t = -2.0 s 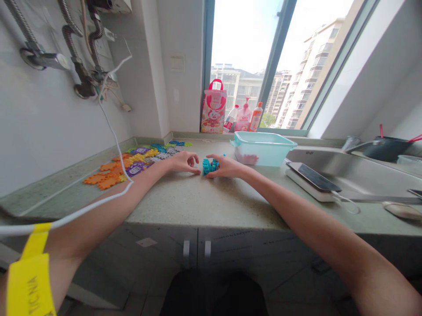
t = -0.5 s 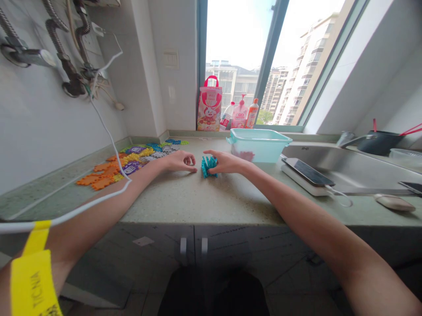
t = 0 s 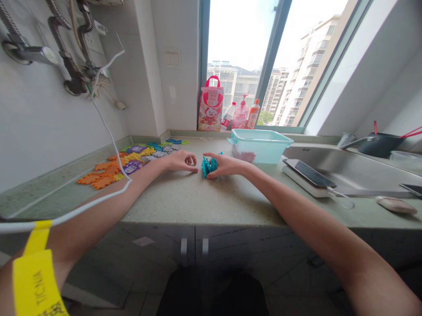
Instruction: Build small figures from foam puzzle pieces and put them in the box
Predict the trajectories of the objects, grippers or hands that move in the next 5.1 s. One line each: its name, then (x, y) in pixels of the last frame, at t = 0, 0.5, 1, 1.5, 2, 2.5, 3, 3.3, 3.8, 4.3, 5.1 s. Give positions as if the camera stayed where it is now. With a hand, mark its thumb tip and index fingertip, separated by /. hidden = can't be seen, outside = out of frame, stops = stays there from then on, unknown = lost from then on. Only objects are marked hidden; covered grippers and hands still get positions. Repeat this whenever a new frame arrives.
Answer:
single teal foam puzzle piece: hidden hidden hidden hidden (205, 182) (218, 192) (212, 182) (204, 155) hidden hidden hidden
left hand: (198, 172)/(194, 166) (197, 172)/(195, 166) (204, 174)/(207, 161) (203, 170)/(201, 161) (207, 194)/(208, 176) (218, 200)/(223, 193) (212, 189)/(219, 181) (206, 160)/(205, 151) (205, 167)/(203, 158) (204, 163)/(202, 158) (203, 166)/(192, 171)

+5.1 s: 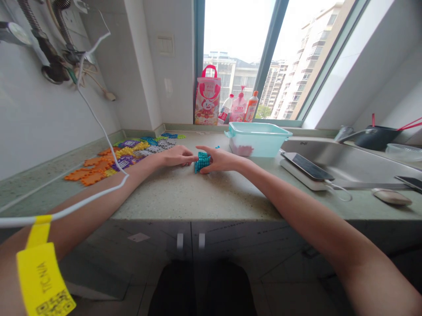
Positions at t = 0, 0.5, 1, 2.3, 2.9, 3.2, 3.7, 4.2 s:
stack of teal foam puzzle pieces: (202, 161) (203, 161) (202, 161) (248, 119) (251, 123) (251, 124) (251, 126) (248, 141)
right hand: (201, 173)/(196, 147) (200, 173)/(195, 148) (200, 171)/(195, 149) (241, 127)/(247, 111) (244, 129)/(251, 117) stops

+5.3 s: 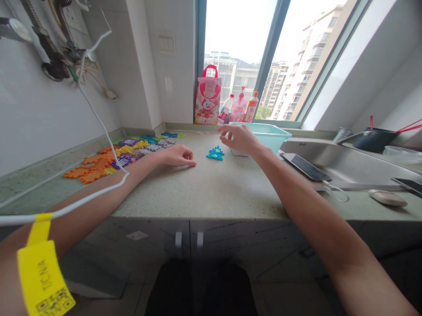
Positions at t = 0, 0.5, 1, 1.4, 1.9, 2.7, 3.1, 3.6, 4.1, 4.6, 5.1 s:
grey foam puzzle pieces: (157, 146) (157, 146) (157, 146) (157, 146) (157, 146) (157, 146) (172, 145) (174, 146) (179, 145) (182, 146) (184, 148)
left hand: (196, 165)/(187, 165) (196, 165)/(188, 165) (196, 165)/(188, 165) (196, 165)/(187, 165) (196, 165)/(187, 165) (183, 150)/(170, 138) (183, 149)/(171, 142) (182, 149)/(173, 143) (183, 150)/(178, 144) (183, 151)/(182, 144) (185, 152)/(184, 145)
right hand: (222, 138)/(218, 134) (214, 165)/(225, 165) (216, 170)/(220, 167) (216, 169)/(219, 166) (215, 168)/(218, 166) (214, 168)/(217, 166) stops

